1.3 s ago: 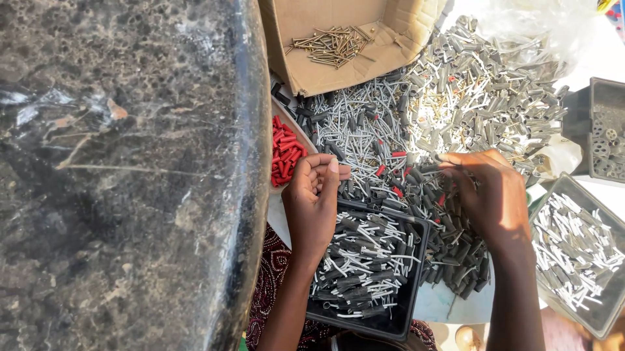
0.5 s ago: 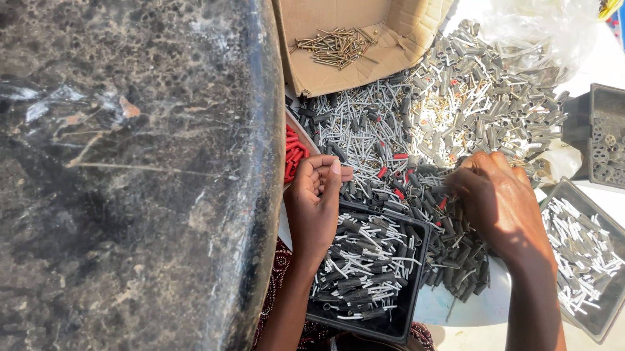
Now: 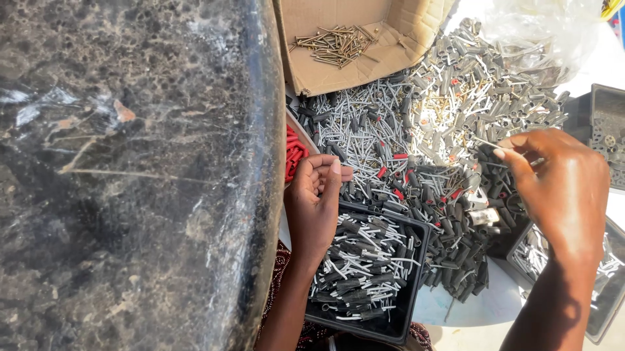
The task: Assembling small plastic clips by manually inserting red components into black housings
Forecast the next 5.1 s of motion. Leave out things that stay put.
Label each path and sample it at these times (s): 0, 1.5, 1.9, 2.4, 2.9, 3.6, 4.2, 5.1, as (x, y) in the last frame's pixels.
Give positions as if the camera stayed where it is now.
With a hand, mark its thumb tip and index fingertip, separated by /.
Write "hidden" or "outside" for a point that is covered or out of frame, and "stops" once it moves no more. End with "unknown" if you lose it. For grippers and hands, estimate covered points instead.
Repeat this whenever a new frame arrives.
thin metal nail: hidden (452, 104) (542, 67) hidden hidden hidden hidden hidden
left hand: (337, 165)/(337, 163) (340, 168)/(340, 164) (339, 167)/(340, 165) (340, 167)/(341, 164) (339, 167)/(341, 163) (341, 166)/(342, 164) (339, 167)/(341, 163) (354, 174)/(348, 166)
right hand: (500, 151)/(505, 150) (455, 110)/(459, 108) (522, 61)/(516, 49) (470, 152)/(480, 128) (491, 154)/(495, 147) (519, 140)/(515, 130) (461, 166)/(460, 160) (462, 153)/(443, 160)

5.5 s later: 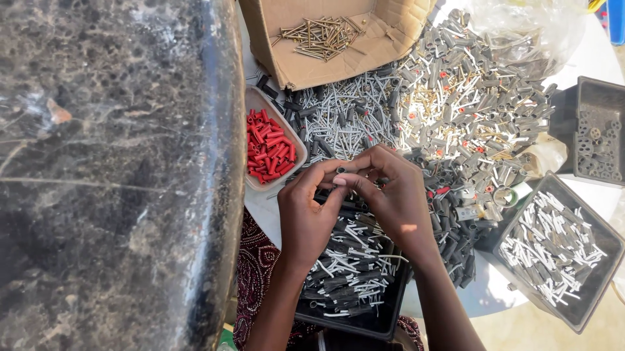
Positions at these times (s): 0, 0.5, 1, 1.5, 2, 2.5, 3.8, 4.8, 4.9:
dark grey plastic tube housing: (340, 172) (337, 169) (335, 167) (329, 165) (329, 158) (333, 159) (359, 204) (352, 208) (353, 208)
short white stick: hidden hidden hidden (369, 137) (407, 150) (398, 180) (372, 219) (359, 217) (360, 213)
left hand: (351, 182)/(347, 164) (350, 173)/(346, 145) (349, 173)/(341, 151) (344, 169)/(335, 150) (343, 161)/(332, 141) (349, 163)/(333, 132) (350, 196)/(359, 174) (340, 202)/(348, 181) (342, 203)/(349, 181)
right hand: (336, 176)/(344, 167) (393, 119)/(391, 122) (380, 126)/(386, 119) (370, 135)/(371, 134) (413, 152)/(398, 162) (403, 186)/(389, 199) (381, 228)/(398, 250) (386, 238)/(387, 230) (391, 232)/(387, 225)

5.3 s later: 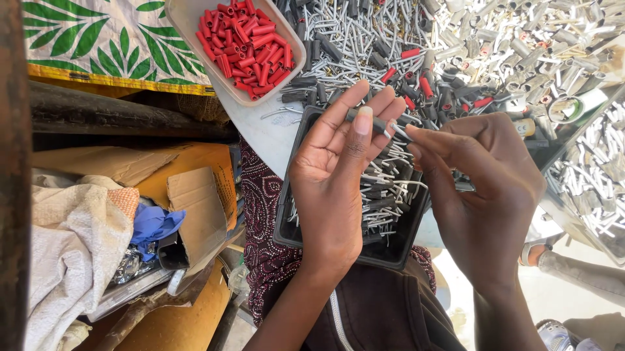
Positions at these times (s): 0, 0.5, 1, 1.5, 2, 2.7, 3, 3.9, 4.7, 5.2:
dark grey plastic tube housing: (372, 123) (381, 136) (359, 137) (341, 132) (351, 138) (351, 141) (364, 143) (346, 133) (351, 146) (363, 152)
short white stick: (381, 130) (390, 145) (366, 144) (349, 139) (358, 145) (358, 149) (371, 151) (354, 142) (356, 157) (370, 161)
short white stick: hidden hidden hidden hidden hidden hidden hidden (382, 144) (381, 155) (377, 167)
left hand: (365, 119)/(369, 86) (379, 130)/(384, 96) (349, 129)/(352, 107) (330, 128)/(341, 104) (341, 131)/(352, 109) (341, 135)/(352, 115) (352, 136)/(365, 114) (331, 130)/(345, 101) (336, 138)/(352, 104) (342, 141)/(366, 113)
right hand: (415, 140)/(416, 126) (396, 158)/(427, 148) (453, 96)/(463, 111) (418, 66)/(417, 55) (413, 69)/(431, 57) (411, 53)/(437, 47) (416, 52)/(417, 47) (403, 143)/(419, 137) (399, 148)/(419, 166) (378, 173)/(401, 195)

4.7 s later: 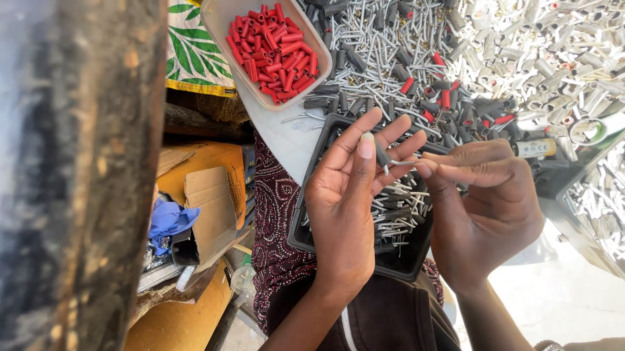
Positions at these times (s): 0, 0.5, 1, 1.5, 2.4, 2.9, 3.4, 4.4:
dark grey plastic tube housing: (379, 153) (389, 160) (381, 156) (386, 163) (369, 163) (374, 150) (372, 160) (385, 180)
short white stick: (383, 164) (396, 169) (387, 165) (382, 168) (374, 173) (383, 161) (381, 170) (392, 193)
short white stick: (407, 164) (403, 175) (390, 165) (386, 168) (378, 172) (392, 157) (388, 166) (398, 191)
short white stick: hidden hidden hidden hidden hidden (443, 169) (406, 179) (403, 195)
left hand: (366, 144)/(382, 112) (371, 147)/(394, 122) (367, 151)/(384, 126) (376, 158)/(378, 149) (356, 154)/(360, 132) (356, 147)/(358, 133) (353, 155)/(353, 143) (377, 169)/(370, 154)
right hand: (425, 158)/(445, 177) (403, 181)/(427, 204) (401, 161)/(418, 170) (422, 60)/(428, 53) (480, 48)/(464, 51) (460, 189)/(470, 193) (421, 179)/(435, 194) (401, 204)/(400, 220)

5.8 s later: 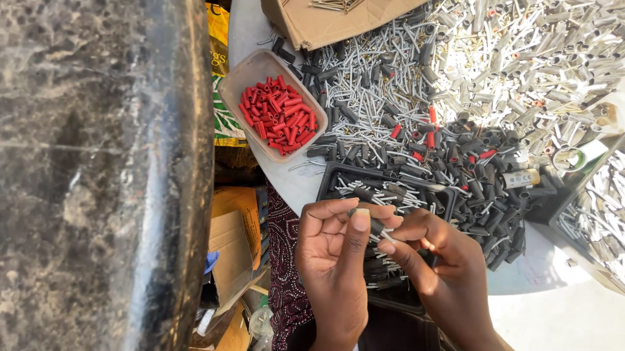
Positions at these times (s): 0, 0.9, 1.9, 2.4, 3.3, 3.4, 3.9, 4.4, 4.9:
dark grey plastic tube housing: (371, 223) (371, 223) (387, 218) (392, 219) hidden hidden hidden hidden hidden
left hand: (362, 216)/(355, 209) (357, 220)/(360, 211) (378, 222)/(390, 207) (391, 229)/(394, 209) (327, 213)/(328, 200) (328, 213)/(330, 199) (399, 229)/(395, 198) (402, 236)/(397, 211) (401, 234)/(398, 208)
right hand: (382, 245)/(390, 248) (396, 247)/(387, 251) (402, 246)/(399, 252) (402, 234)/(396, 218) (426, 204)/(423, 201) (439, 193)/(438, 192) (418, 166)/(418, 130) (416, 144)/(419, 131) (402, 168)/(391, 149)

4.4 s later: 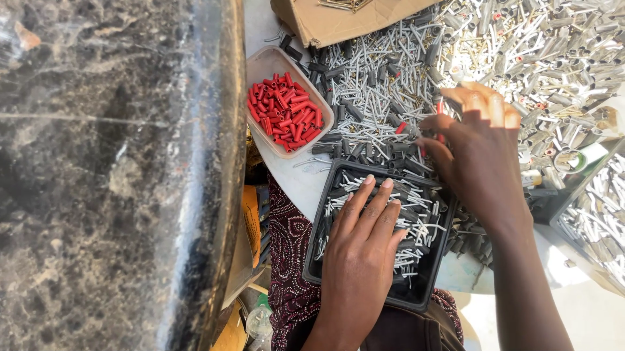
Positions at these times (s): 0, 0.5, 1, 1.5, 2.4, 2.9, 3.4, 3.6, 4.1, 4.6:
brass screw: hidden hidden hidden hidden hidden hidden hidden (533, 71) (550, 51) hidden
left hand: (405, 232)/(400, 207) (405, 230)/(402, 204) (401, 225)/(402, 203) (397, 220)/(400, 203) (379, 180)/(384, 154) (393, 178)/(393, 162) stops
right hand: (420, 143)/(422, 130) (406, 165)/(395, 147) (404, 139)/(395, 132) (489, 123)/(480, 115) (569, 70)/(569, 40) (547, 75)/(544, 63) (546, 81)/(546, 74) (535, 78)/(552, 82) (576, 37)/(576, 37) (526, 5)/(531, 3)

